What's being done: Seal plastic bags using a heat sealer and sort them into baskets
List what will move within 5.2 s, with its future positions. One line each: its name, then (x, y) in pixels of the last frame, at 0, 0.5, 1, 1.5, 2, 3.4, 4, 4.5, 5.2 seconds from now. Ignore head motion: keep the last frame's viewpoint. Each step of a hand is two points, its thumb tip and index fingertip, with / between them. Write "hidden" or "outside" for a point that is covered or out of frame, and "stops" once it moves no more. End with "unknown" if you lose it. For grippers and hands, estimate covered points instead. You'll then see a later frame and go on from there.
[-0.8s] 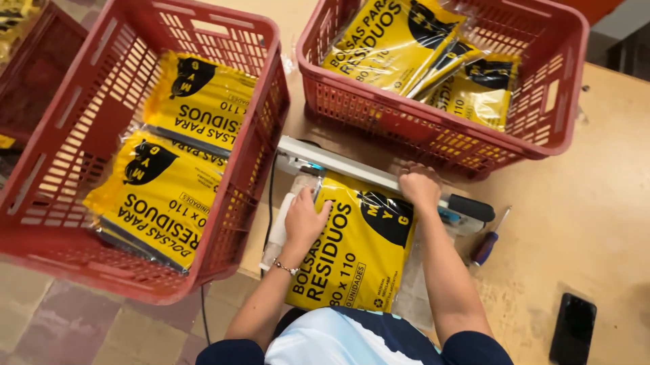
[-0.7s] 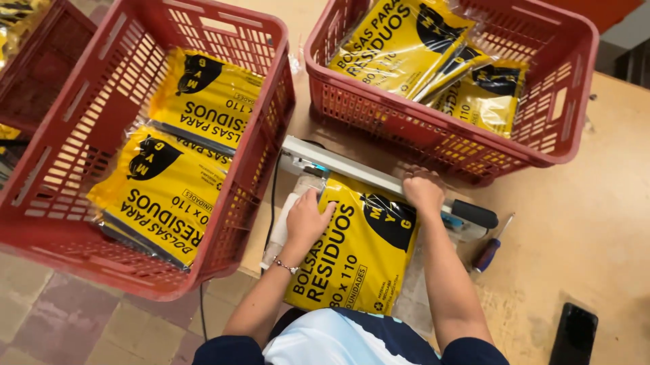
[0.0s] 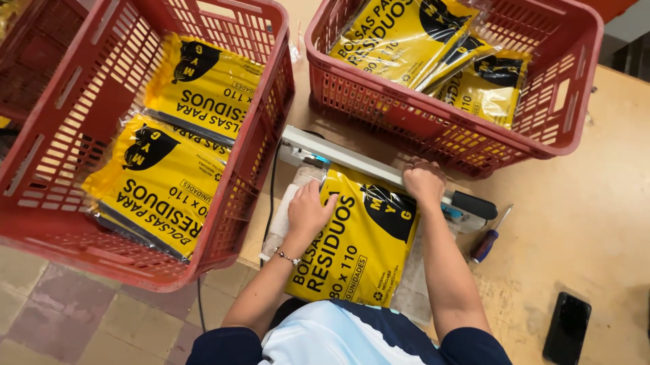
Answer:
yellow pack of garbage bags: (355, 241) (353, 242) (353, 240) (357, 245) (360, 213) (411, 57) stops
yellow pack of garbage bags: (159, 186) (159, 186) (159, 186) (159, 186) (159, 186) (147, 53) (358, 254) (360, 249) (361, 244)
white heat sealer arm with black handle: (387, 172) (390, 181) (431, 211) stops
left hand: (339, 197)/(321, 192) (341, 203)/(322, 194) (336, 209)/(323, 201) (316, 224)/(309, 214) (228, 184)/(224, 190) (98, 92)/(56, 76) (323, 225)/(321, 222) (333, 184)/(327, 184) (331, 177)/(324, 177)
right hand: (411, 163)/(412, 167) (408, 167)/(414, 172) (422, 227)/(427, 216) (374, 279)/(382, 271) (403, 254)/(410, 250) (361, 230)/(362, 207) (404, 242)/(413, 233) (429, 211)/(430, 211) (432, 209)/(442, 213)

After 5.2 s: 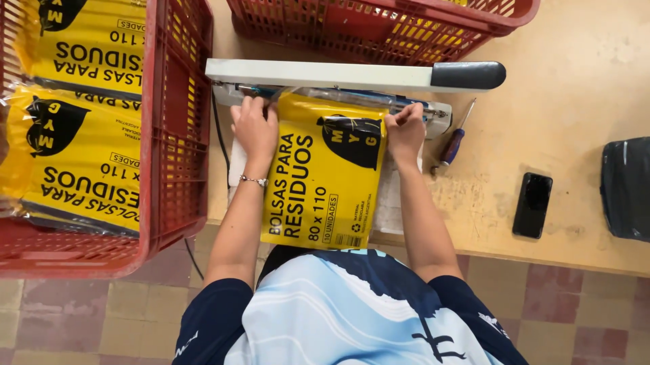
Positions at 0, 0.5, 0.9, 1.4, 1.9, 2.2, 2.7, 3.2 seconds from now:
white heat sealer arm with black handle: (353, 75) (353, 75) (352, 71) (331, 89) (334, 81) (335, 77) (348, 75) (351, 90)
left hand: (275, 106)/(268, 108) (273, 104)/(267, 109) (270, 93)/(264, 104) (269, 104)/(263, 105) (295, 147)/(265, 139) stops
right hand: (389, 116)/(401, 117) (389, 108)/(392, 107) (355, 41)/(370, 52) (359, 73)/(368, 76) (342, 81)/(362, 86) (339, 80)/(364, 84) (341, 79)/(366, 84) (342, 84)/(364, 87)

